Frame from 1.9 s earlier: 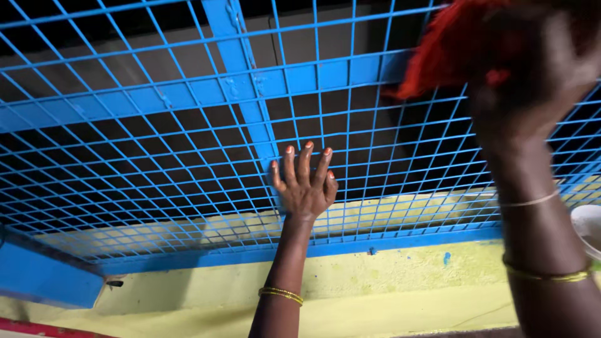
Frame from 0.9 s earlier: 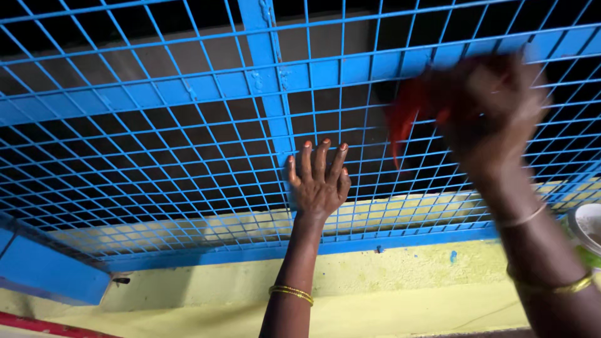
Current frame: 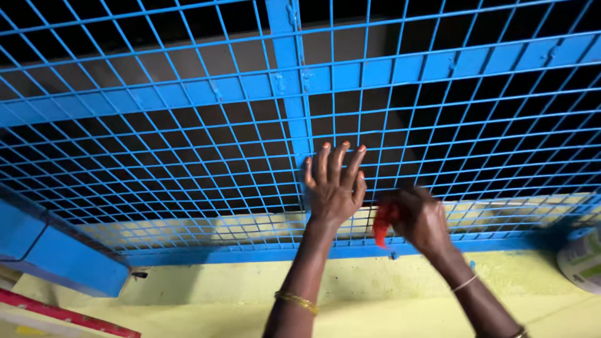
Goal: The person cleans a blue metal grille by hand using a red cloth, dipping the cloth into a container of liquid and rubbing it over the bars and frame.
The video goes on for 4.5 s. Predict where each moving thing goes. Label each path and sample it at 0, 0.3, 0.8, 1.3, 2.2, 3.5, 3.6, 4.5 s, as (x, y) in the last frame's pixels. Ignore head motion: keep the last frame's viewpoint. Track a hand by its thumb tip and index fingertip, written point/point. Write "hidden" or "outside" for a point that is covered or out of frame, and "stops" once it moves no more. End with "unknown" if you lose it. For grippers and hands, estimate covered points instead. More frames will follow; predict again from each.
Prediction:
red cloth: (388, 220) (464, 52) (378, 250) (395, 101) (374, 136) (299, 254) (334, 261) (383, 245)
left hand: (359, 174)/(361, 149) (324, 166)/(310, 143) (337, 177)/(324, 152) (337, 170)/(327, 147) (339, 170)/(336, 149) (363, 208)/(368, 183) (359, 205)/(364, 182) (361, 227)/(345, 202)
right hand: (392, 214)/(387, 203) (477, 97)/(469, 69) (376, 265)/(374, 249) (409, 117)/(404, 95) (381, 137)/(379, 124) (331, 254)/(320, 246) (342, 270)/(336, 258) (404, 261)/(385, 245)

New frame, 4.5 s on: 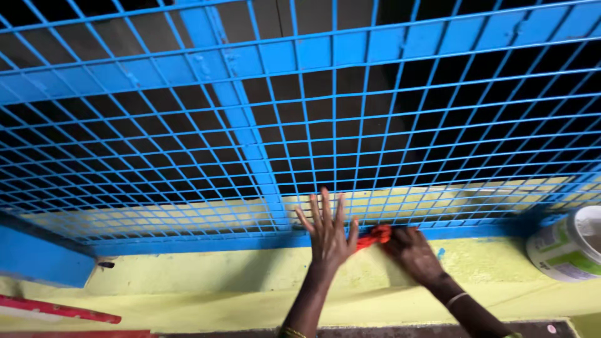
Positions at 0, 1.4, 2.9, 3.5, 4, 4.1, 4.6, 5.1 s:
red cloth: (376, 236) (387, 230) (476, 249) (480, 242) (464, 236) (465, 238) (554, 256) (597, 248)
white plastic bucket with green label: (567, 245) (567, 245) (567, 245) (567, 245) (566, 243) (567, 244) (547, 225) (558, 241)
left hand: (354, 218)/(338, 193) (359, 239)/(341, 225) (408, 256)/(395, 237) (409, 251)/(402, 235) (582, 277)/(562, 235) (582, 274)/(561, 239) (558, 254)/(537, 238) (554, 266)/(532, 253)
right hand: (396, 252)/(377, 236) (383, 246)/(376, 233) (448, 253)/(444, 232) (463, 257)/(453, 233) (453, 260)/(445, 236) (451, 262)/(444, 238) (516, 255)/(524, 234) outside/(593, 244)

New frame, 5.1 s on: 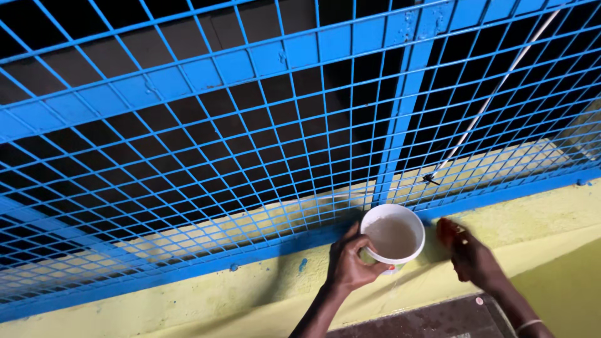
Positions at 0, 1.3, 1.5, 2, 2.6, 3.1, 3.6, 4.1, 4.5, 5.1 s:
red cloth: (449, 233) (384, 237) (386, 235) (390, 229) (404, 220) (395, 223) (391, 231) (394, 212) (399, 210) (403, 221)
white plastic bucket with green label: (391, 238) (390, 257) stops
left hand: (390, 265)/(370, 255) (370, 230)/(361, 199) (368, 224)/(365, 198) (373, 204)/(374, 192) (401, 223)/(407, 215) (403, 239)/(410, 221) (393, 239)/(389, 212) (412, 198)/(399, 194) (391, 189)/(387, 193) (409, 190)/(418, 207)
right hand: (454, 249)/(445, 230) (396, 231)/(383, 222) (378, 246)/(374, 242) (401, 220)/(383, 210) (422, 218)/(415, 199) (415, 243)/(423, 196) (398, 243)/(390, 205) (388, 235)/(395, 201) (385, 232)/(403, 209) (390, 231)/(397, 218)

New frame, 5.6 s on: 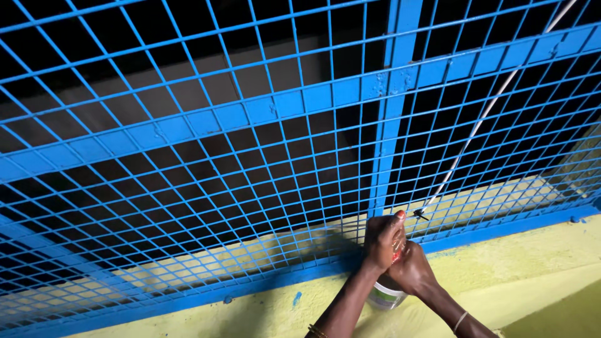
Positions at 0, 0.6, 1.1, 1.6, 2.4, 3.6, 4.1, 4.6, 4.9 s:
red cloth: (396, 253) (390, 253) (388, 237) (305, 232) (247, 200) (166, 182) (206, 176) (93, 171) (174, 219)
left hand: (398, 214)/(394, 240) (389, 213)/(385, 232) (393, 245)/(394, 216) (305, 210)/(300, 215) (65, 181)/(17, 152) (81, 189)/(55, 160) (82, 189)/(49, 159) (24, 190)/outside (5, 190)/outside
right hand: (385, 259)/(391, 259) (386, 265)/(385, 261) (410, 253)/(399, 218) (308, 247)/(320, 216) (249, 217)/(233, 207) (183, 205)/(157, 180) (206, 183)/(197, 174) (114, 190)/(71, 155) (185, 231)/(153, 218)

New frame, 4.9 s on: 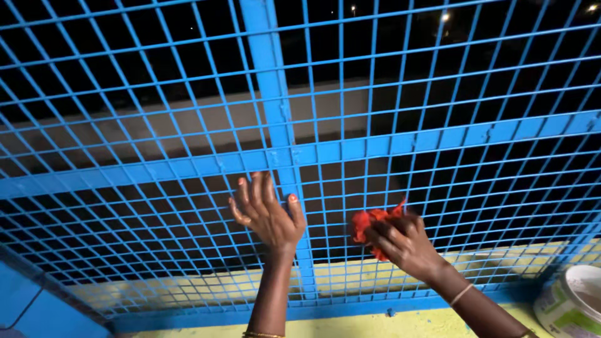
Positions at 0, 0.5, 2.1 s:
red cloth: (377, 229) (336, 163) hidden
left hand: (292, 194)/(267, 175) (301, 192)/(286, 172) (338, 177)/(325, 151)
right hand: (380, 241)/(366, 226) (345, 172)/(337, 151) unknown

